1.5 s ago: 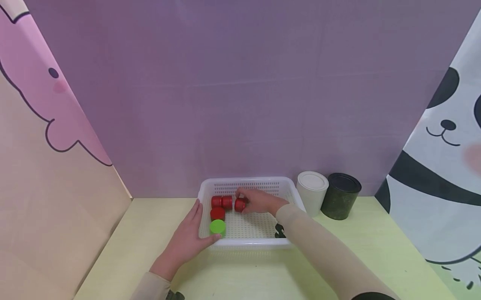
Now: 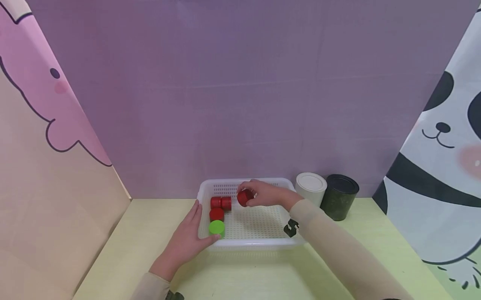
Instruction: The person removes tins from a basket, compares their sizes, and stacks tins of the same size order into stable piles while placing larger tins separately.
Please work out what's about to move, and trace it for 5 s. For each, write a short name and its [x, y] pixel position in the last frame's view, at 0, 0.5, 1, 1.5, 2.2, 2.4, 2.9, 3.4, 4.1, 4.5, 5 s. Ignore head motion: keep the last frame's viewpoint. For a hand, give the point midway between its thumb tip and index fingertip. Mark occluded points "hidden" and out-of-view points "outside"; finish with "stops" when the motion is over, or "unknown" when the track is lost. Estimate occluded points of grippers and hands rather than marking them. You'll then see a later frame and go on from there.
small red round tin: [245, 197] [253, 199] [261, 199] [270, 199] [283, 200] [285, 199] [294, 199] [302, 201] [316, 203] [319, 206] [321, 213]
right hand: [252, 197] [259, 199] [264, 199] [272, 201] [285, 201] [288, 200] [297, 197] [306, 198] [321, 199] [324, 203] [326, 210]

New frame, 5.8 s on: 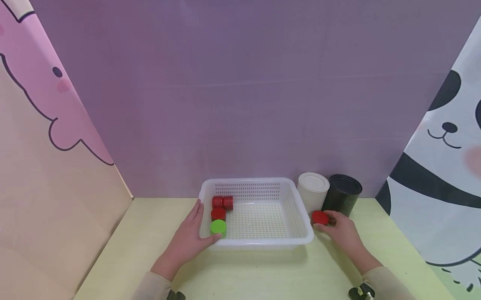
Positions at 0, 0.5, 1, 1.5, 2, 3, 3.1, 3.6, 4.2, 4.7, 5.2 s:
right hand: [325, 217] [324, 218] [324, 217] [331, 204] [323, 194] [261, 197] [256, 199] [242, 203] [237, 198] [237, 201] [237, 203]

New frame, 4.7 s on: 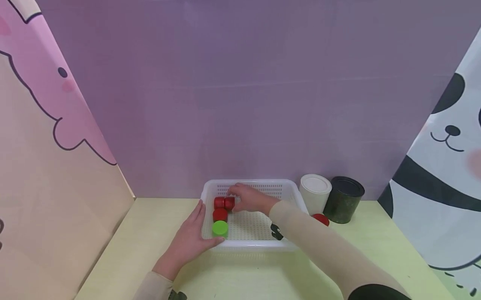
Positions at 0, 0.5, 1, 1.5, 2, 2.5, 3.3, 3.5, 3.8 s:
small red round tin: [230, 203] [230, 204] [230, 205] [231, 206] [232, 199] [235, 191] [247, 195] [251, 197] [259, 199]
right hand: [239, 202] [239, 204] [239, 205] [239, 206] [239, 199] [242, 191] [254, 195] [259, 196] [266, 198]

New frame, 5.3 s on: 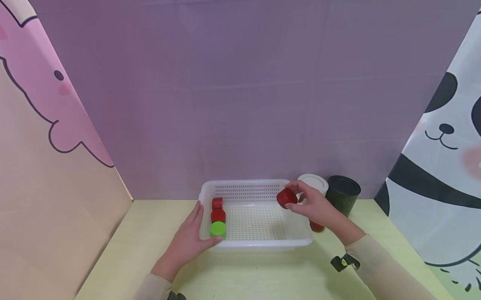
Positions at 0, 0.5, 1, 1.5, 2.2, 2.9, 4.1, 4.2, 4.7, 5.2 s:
small red round tin: [287, 198] [295, 199] [306, 200] [314, 202] [318, 211] [320, 215] stops
right hand: [293, 195] [300, 195] [309, 196] [317, 198] [320, 206] [323, 209] [325, 210] [325, 210] [326, 207] [311, 198]

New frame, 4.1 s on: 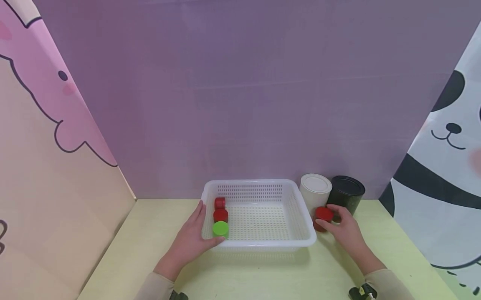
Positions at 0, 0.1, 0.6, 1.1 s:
right hand: [329, 211] [329, 210] [330, 208] [315, 198]

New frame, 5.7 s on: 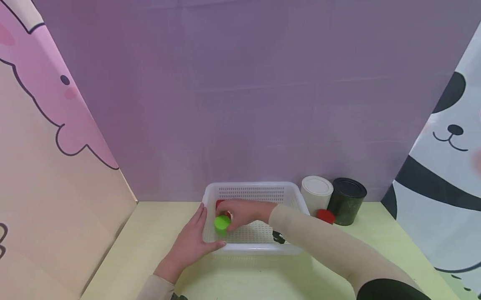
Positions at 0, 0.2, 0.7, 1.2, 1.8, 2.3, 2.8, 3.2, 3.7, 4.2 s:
small green round tin: [222, 223] [224, 221] [231, 214] [240, 206] [256, 200] [273, 199] [288, 198] [298, 198] [311, 201] [321, 204]
right hand: [231, 223] [233, 221] [238, 212] [247, 205] [262, 198] [278, 197] [293, 195] [304, 195] [316, 198] [325, 201]

